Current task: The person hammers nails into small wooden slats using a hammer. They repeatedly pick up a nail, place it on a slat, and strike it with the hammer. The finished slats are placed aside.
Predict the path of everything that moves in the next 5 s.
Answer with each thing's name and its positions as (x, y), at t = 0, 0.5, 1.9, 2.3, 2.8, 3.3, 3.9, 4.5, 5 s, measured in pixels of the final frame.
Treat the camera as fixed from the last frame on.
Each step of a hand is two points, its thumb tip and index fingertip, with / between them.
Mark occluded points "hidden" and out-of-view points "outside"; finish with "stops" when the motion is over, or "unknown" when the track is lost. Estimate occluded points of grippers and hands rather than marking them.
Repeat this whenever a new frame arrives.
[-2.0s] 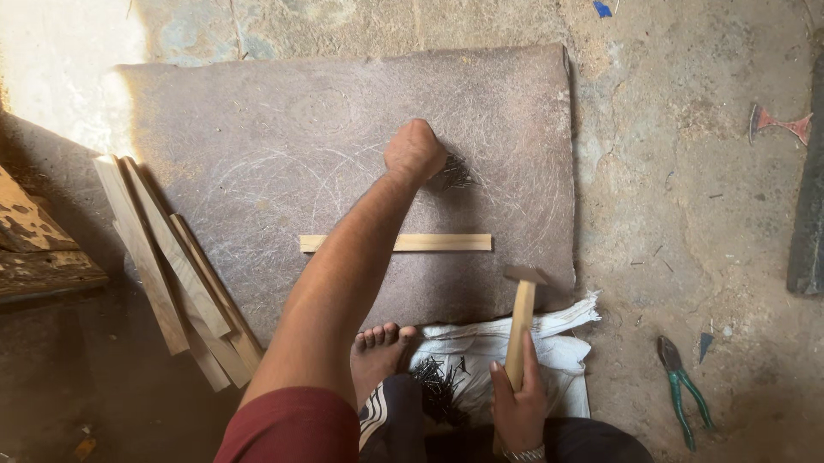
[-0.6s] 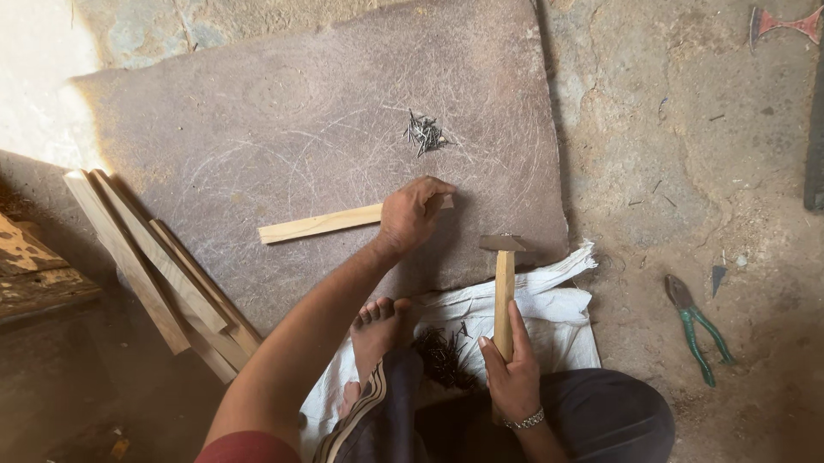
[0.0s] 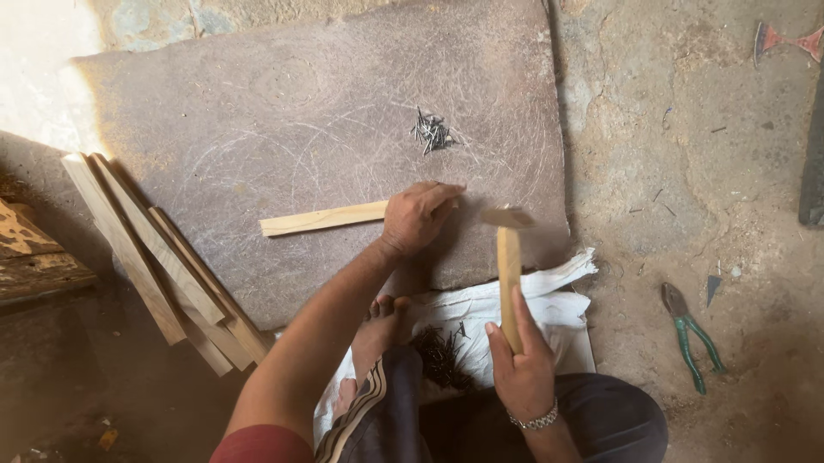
wooden-handled hammer: (509, 268) (508, 229) (520, 293) (524, 294) (521, 295) (476, 240) (501, 290) (504, 290) (505, 233)
pale wooden slat: (359, 213) (358, 216) (343, 228) (379, 219) (373, 222) (365, 217) (350, 213) stops
left hand: (454, 203)/(458, 187) (450, 207)/(445, 156) (289, 235)/(258, 226) (397, 219)/(392, 203) (413, 131)/(406, 133) (391, 171)/(394, 178) (437, 187)/(443, 180) (440, 185)/(443, 181) (442, 192)/(436, 145)
right hand: (489, 328)/(518, 293) (490, 296)/(518, 265) (493, 339)/(527, 306) (494, 339)/(529, 305) (496, 342)/(527, 310) (462, 297)/(487, 258) (479, 339)/(510, 299) (480, 340)/(512, 301) (479, 292)/(508, 262)

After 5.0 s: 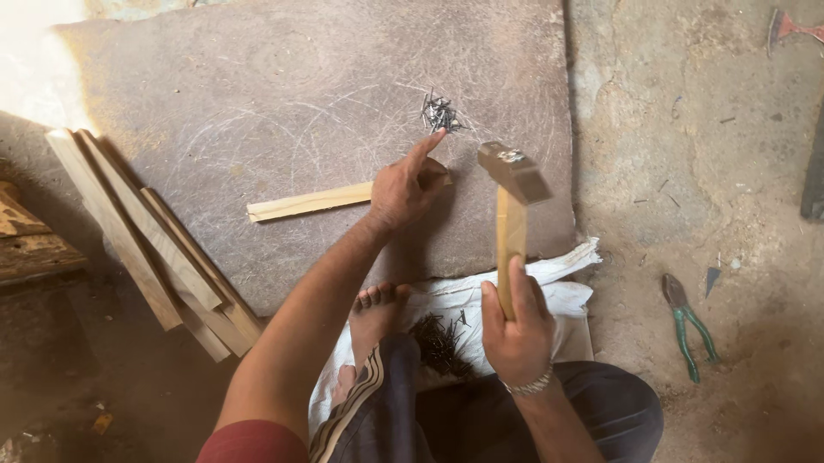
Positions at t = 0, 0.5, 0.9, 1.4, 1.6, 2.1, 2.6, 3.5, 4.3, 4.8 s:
wooden-handled hammer: (512, 226) (521, 233) (498, 297) (489, 286) (485, 282) (478, 273) (512, 271) (519, 283) stops
pale wooden slat: (350, 195) (356, 197) (330, 211) (499, 134) (791, 113) outside hidden hidden hidden hidden
orange-brown wooden slat: (113, 229) (113, 229) (113, 229) hidden hidden hidden (91, 283) (408, 208) (395, 201) (385, 197)
left hand: (445, 181)/(440, 132) (432, 180)/(430, 124) (405, 198)/(396, 157) (510, 147)/(499, 142) (768, 116)/(752, 103) (364, 237)/(350, 214) (149, 246)/(77, 262) (394, 216)/(395, 201) (403, 201)/(396, 181) (421, 112)/(417, 107)
right hand: (483, 286)/(515, 256) (482, 276)/(502, 245) (479, 345)/(508, 308) unknown

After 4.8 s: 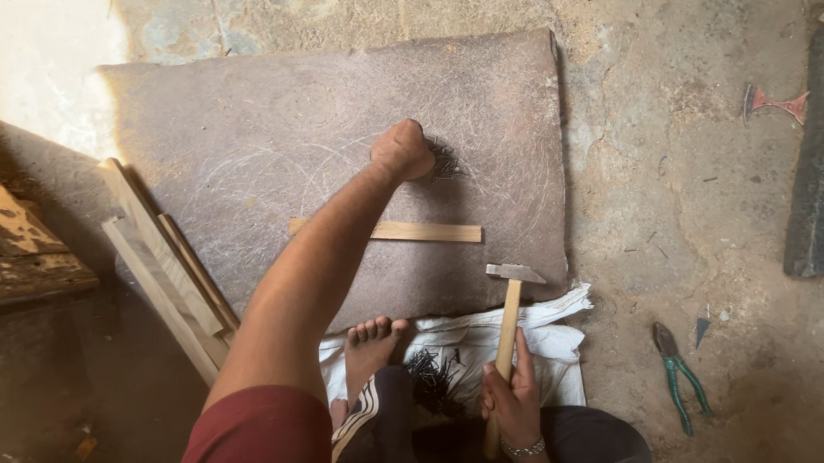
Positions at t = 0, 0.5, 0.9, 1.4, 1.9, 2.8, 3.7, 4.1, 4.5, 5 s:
wooden-handled hammer: (509, 322) (503, 310) (506, 343) (502, 344) (500, 332) (492, 266) (520, 324) stops
orange-brown wooden slat: (385, 230) (385, 230) (383, 231) (378, 231) (380, 234) (381, 230) (373, 229) (372, 244) stops
left hand: (422, 155)/(418, 150) (427, 182)/(426, 186) (475, 227)/(476, 221) (468, 216)/(471, 216) (472, 225)/(476, 223) (455, 226)/(465, 187) (313, 208)/(278, 191) (389, 185)/(382, 184) (423, 153)/(418, 148) (413, 175)/(408, 176)
right hand: (488, 364)/(517, 328) (481, 352)/(515, 315) (486, 389)/(512, 350) (483, 387)/(509, 348) (483, 379)/(510, 342) (479, 323)/(501, 290) (489, 363)/(525, 331) (490, 364)/(527, 335) (492, 367)/(529, 337) (486, 361)/(524, 332)

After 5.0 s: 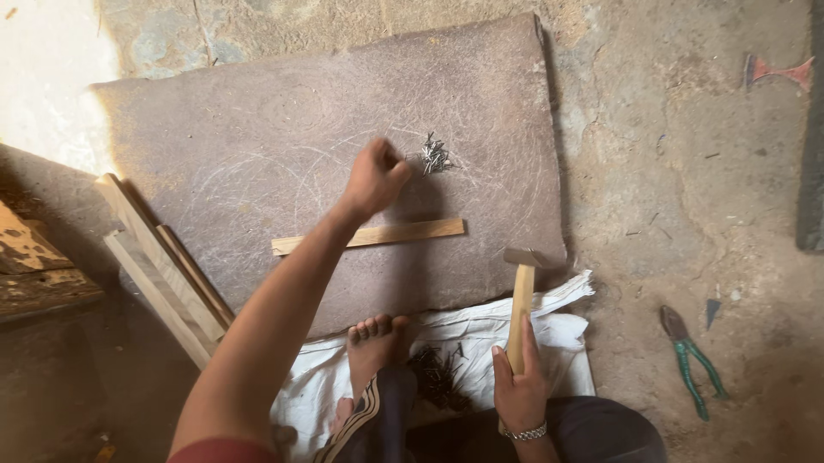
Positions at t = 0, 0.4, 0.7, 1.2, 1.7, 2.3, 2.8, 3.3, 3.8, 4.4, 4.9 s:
wooden-handled hammer: (521, 305) (463, 237) (497, 292) (507, 309) (482, 228) (461, 231) (490, 313) (472, 324) (494, 314) (489, 300) (500, 310)
orange-brown wooden slat: (368, 237) (348, 227) (346, 230) (344, 230) (347, 223) (346, 228) (330, 233) outside hidden hidden hidden
tan wooden slat: (160, 258) (160, 258) (160, 258) (160, 258) (160, 258) (160, 258) hidden hidden hidden (126, 274) (300, 183)
left hand: (405, 164)/(401, 167) (415, 213)/(415, 206) (432, 195)/(435, 184) (432, 198)/(436, 190) (432, 205)/(423, 156) (416, 202)/(411, 153) (365, 228)/(367, 215) (766, 124)/(749, 77) (273, 264)/(256, 258) (156, 297)/(140, 299) (278, 253)/(289, 238)
right hand: (492, 345)/(528, 313) (450, 298)/(472, 257) (477, 343)/(508, 305) (494, 352)/(513, 311) (465, 296)/(490, 258) (458, 292)/(476, 255) (464, 362)/(482, 332) (457, 363)/(457, 335) (474, 363)/(471, 334) (471, 345)/(466, 319) (482, 353)/(478, 324)

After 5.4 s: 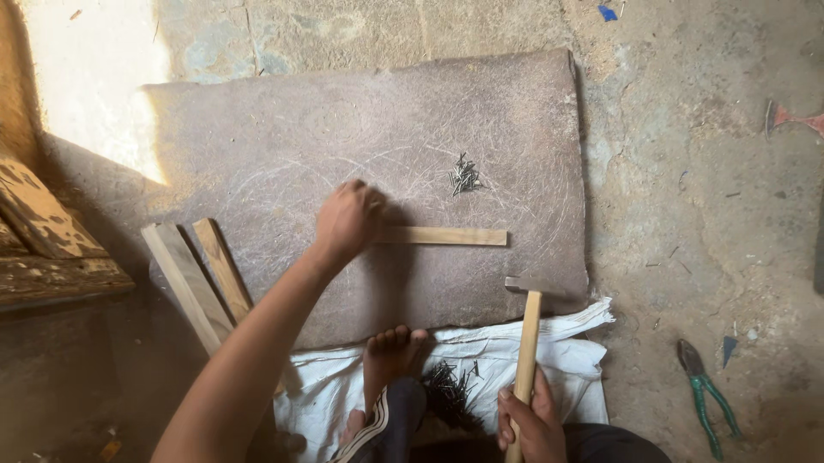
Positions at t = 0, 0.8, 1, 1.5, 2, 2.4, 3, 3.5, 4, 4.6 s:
wooden-handled hammer: (529, 336) (518, 312) (504, 308) (541, 347) (528, 346) (528, 347) (521, 270) (508, 270) (530, 335) (530, 324)
tan wooden slat: (412, 235) (388, 237) (388, 237) (388, 237) (382, 230) (381, 231) (382, 230) (386, 232) (404, 240) (375, 237)
left hand: (384, 201)/(382, 209) (437, 171)/(433, 170) (439, 171)/(434, 172) (451, 232)/(455, 227) (474, 219)/(478, 216) (473, 222)/(477, 218) (473, 228)/(474, 186) (462, 228)/(474, 183) (487, 239)/(490, 217) (318, 233)/(299, 227)
right hand: (505, 386)/(520, 350) (489, 363)/(528, 329) (473, 354)/(517, 322) (540, 392)/(523, 359) (529, 398)/(505, 370) (530, 400)/(513, 370) (503, 335)/(535, 303) (500, 340)/(531, 308) (508, 387)/(530, 359) (505, 380)/(528, 352)

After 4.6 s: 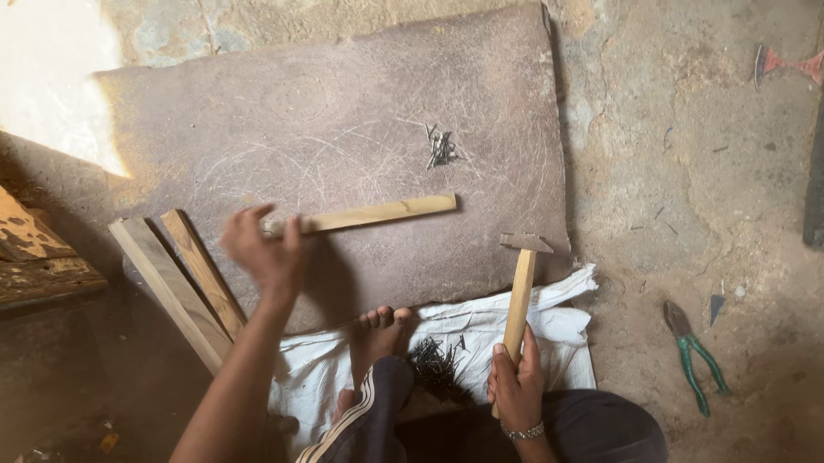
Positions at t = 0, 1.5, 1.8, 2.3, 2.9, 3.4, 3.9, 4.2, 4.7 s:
wooden-handled hammer: (520, 292) (490, 261) (496, 284) (494, 282) (461, 221) (473, 233) (485, 291) (472, 296) (482, 295)
tan wooden slat: (360, 216) (345, 212) (345, 209) (340, 212) (340, 212) (343, 209) (325, 222) (462, 191) outside
left hand: (302, 216)/(281, 211) (419, 201)/(424, 198) (433, 179)/(437, 171) (434, 183)/(436, 175) (430, 188)/(418, 140) (415, 186)/(410, 137) (347, 215)/(345, 202) (471, 177)/(461, 177) (549, 176)/(549, 155)
right hand: (498, 348)/(519, 320) (480, 320)/(505, 287) (481, 345)/(507, 315) (479, 340)/(509, 311) (469, 288)/(494, 252) (472, 301)/(498, 265) (468, 350)/(483, 324) (494, 327)/(504, 307) (542, 327)/(541, 309)

